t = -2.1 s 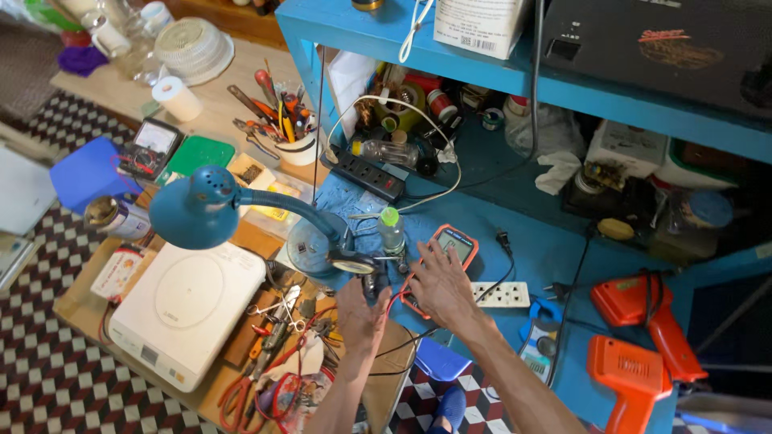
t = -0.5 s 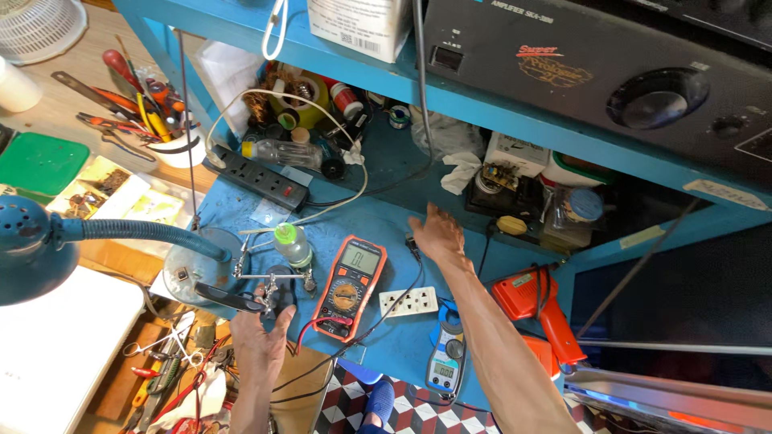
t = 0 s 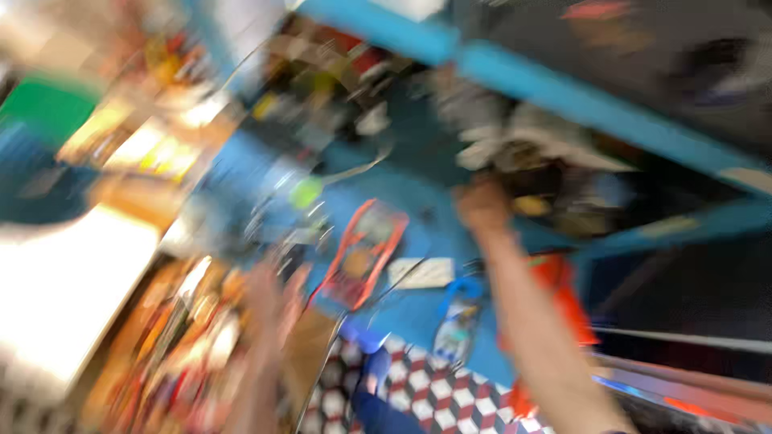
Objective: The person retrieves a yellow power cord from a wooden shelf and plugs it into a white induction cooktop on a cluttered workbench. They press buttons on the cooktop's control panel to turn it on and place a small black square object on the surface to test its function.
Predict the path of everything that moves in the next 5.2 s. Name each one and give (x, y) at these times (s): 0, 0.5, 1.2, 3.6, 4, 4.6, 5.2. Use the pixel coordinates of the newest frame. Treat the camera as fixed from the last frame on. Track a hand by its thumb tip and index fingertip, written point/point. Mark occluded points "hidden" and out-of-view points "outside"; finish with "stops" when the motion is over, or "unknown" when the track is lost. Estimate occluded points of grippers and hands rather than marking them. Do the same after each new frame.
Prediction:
small black square plate: hidden hidden hidden hidden hidden (21, 341) outside
left hand: (314, 269)/(298, 247) (305, 433)/(295, 407) outside unknown
right hand: (455, 189)/(482, 170) (416, 300)/(420, 279) outside (201, 235)/(214, 227) (197, 229)/(205, 228) (63, 349)/(68, 352) (123, 312)/(124, 317)

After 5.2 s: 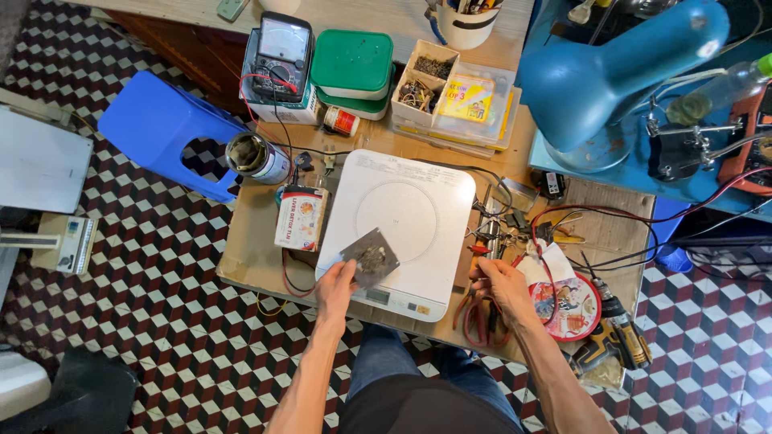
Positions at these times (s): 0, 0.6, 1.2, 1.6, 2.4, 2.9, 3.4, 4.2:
small black square plate: (370, 258) (348, 244) (342, 241) stops
black power cord: (440, 163) (440, 163) (449, 162) (396, 150) (402, 133) (434, 133) (436, 137) (394, 129)
left hand: (350, 264)/(356, 265) (336, 236)/(330, 246) (365, 182)/(365, 169) (451, 166)/(451, 158) (450, 165)/(450, 154) (489, 185)/(496, 167) (500, 187)/(503, 172) (456, 168)/(457, 159)
right hand: (485, 261)/(476, 266) (477, 269)/(469, 273) (486, 205)/(478, 217) (484, 175)/(479, 193) (487, 165)/(478, 179) (518, 177)/(506, 190) (510, 196)/(497, 206) (496, 155)/(481, 163)

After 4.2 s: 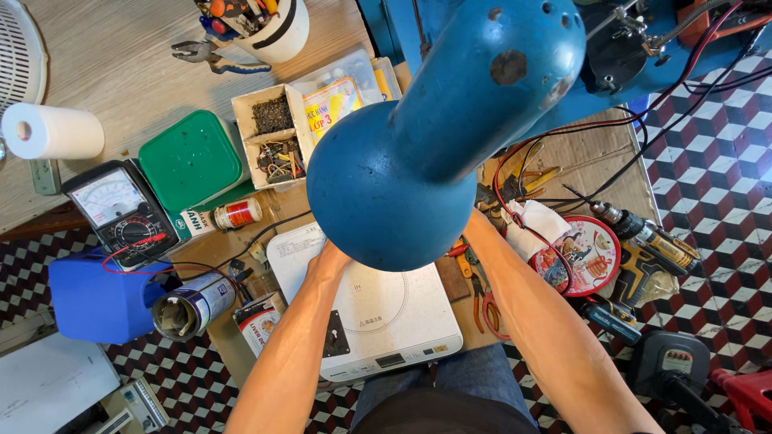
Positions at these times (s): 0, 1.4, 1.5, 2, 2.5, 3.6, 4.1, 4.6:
black power cord: (296, 217) (345, 268) stops
left hand: (386, 203)/(383, 187) (333, 380)/(336, 364) (335, 393)/(340, 378) (338, 367)/(339, 353) (351, 361)/(353, 346) (325, 365)/(339, 346) stops
right hand: (419, 156)/(410, 165) (451, 367)/(446, 361) (450, 385)/(444, 384) (471, 353)/(478, 329) (468, 352)/(460, 330) (462, 358)/(465, 328) (454, 359)/(452, 338) (451, 353)/(454, 334)

